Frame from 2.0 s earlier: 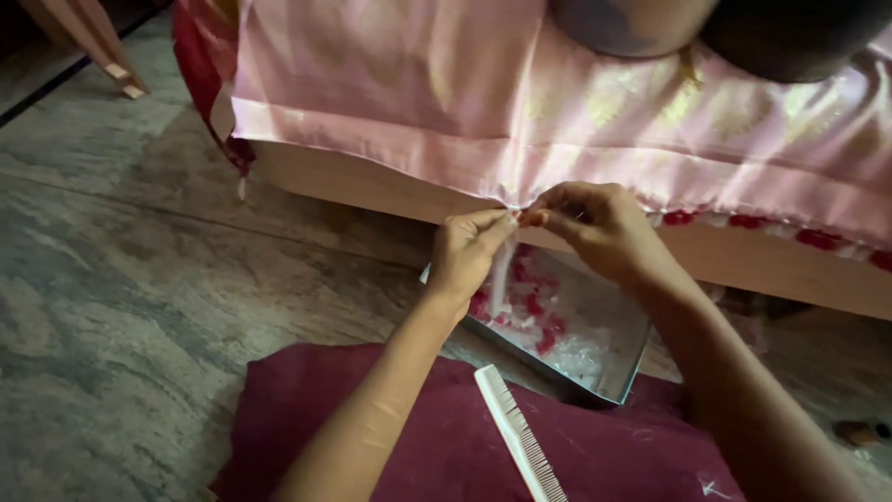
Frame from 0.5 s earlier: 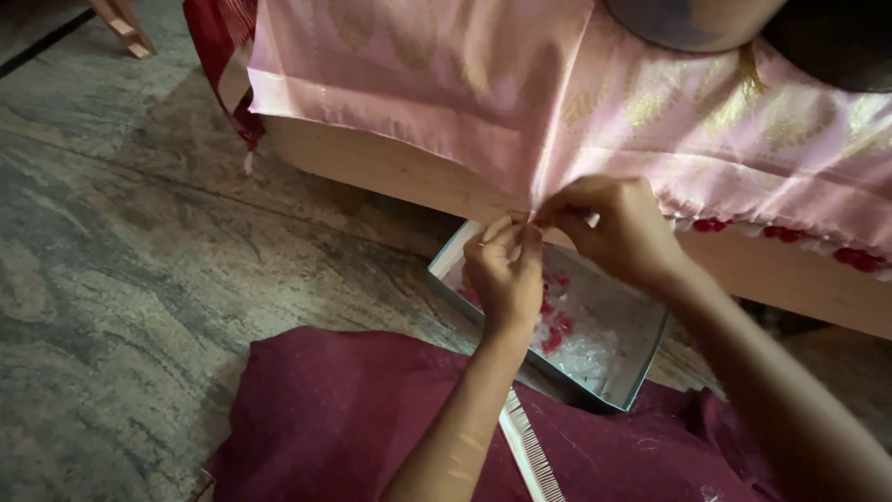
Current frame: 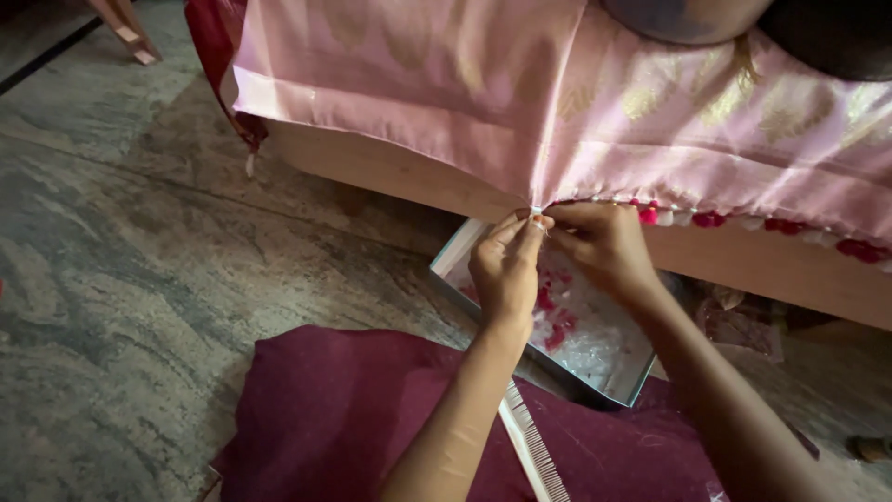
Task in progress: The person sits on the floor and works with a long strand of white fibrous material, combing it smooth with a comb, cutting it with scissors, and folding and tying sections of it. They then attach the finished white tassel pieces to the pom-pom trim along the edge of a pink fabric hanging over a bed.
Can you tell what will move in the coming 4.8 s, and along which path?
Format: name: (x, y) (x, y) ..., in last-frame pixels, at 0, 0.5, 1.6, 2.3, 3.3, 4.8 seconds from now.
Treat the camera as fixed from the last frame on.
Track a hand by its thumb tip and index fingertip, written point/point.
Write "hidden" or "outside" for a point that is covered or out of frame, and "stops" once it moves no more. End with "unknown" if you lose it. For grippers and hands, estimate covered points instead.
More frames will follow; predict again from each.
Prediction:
left hand: (539, 221)/(550, 221) (542, 221)/(546, 224) (540, 224)/(538, 216) (541, 225)/(542, 218) (548, 226)/(544, 224) (564, 236)/(538, 220)
right hand: (547, 232)/(543, 211) (550, 192)/(535, 194) (566, 223)/(551, 211) (592, 224)/(563, 215) (579, 235)/(574, 218) (566, 205)/(560, 206)

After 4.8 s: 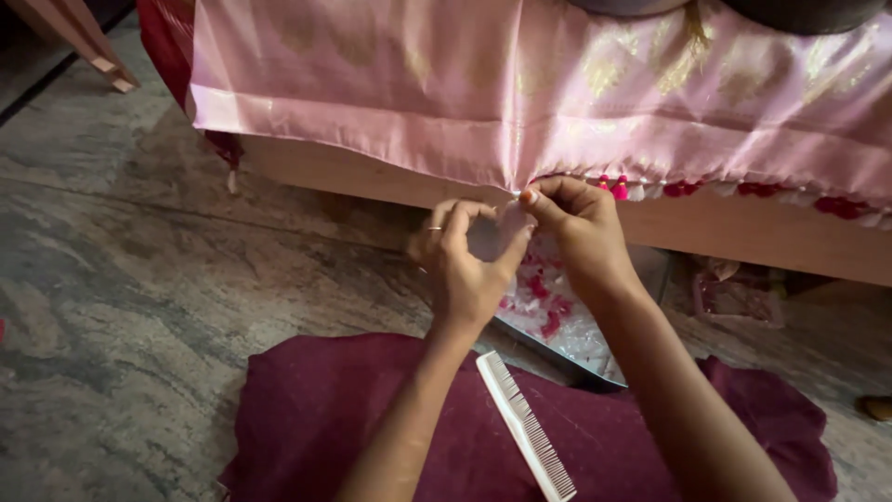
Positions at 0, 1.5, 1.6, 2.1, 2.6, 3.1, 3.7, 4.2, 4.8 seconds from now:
white fibrous tassel strand: (511, 226) (516, 257) (515, 252) (511, 255) (512, 253) (510, 240) (532, 232) (520, 251) (518, 245)
left hand: (526, 227)/(500, 214) (521, 192)/(518, 189) (519, 194)/(519, 196) (519, 190)/(529, 196) (504, 185)/(495, 188) (500, 184)/(498, 189) (534, 198)/(530, 198) (528, 183)/(525, 180) (516, 186)/(514, 183)
right hand: (529, 195)/(523, 197) (524, 216)/(540, 186) (537, 208)/(534, 194) (521, 215)/(536, 186) (550, 210)/(546, 212) (562, 201)/(557, 206) (553, 225)/(558, 219) (548, 184)/(576, 165) (551, 200)/(550, 189)

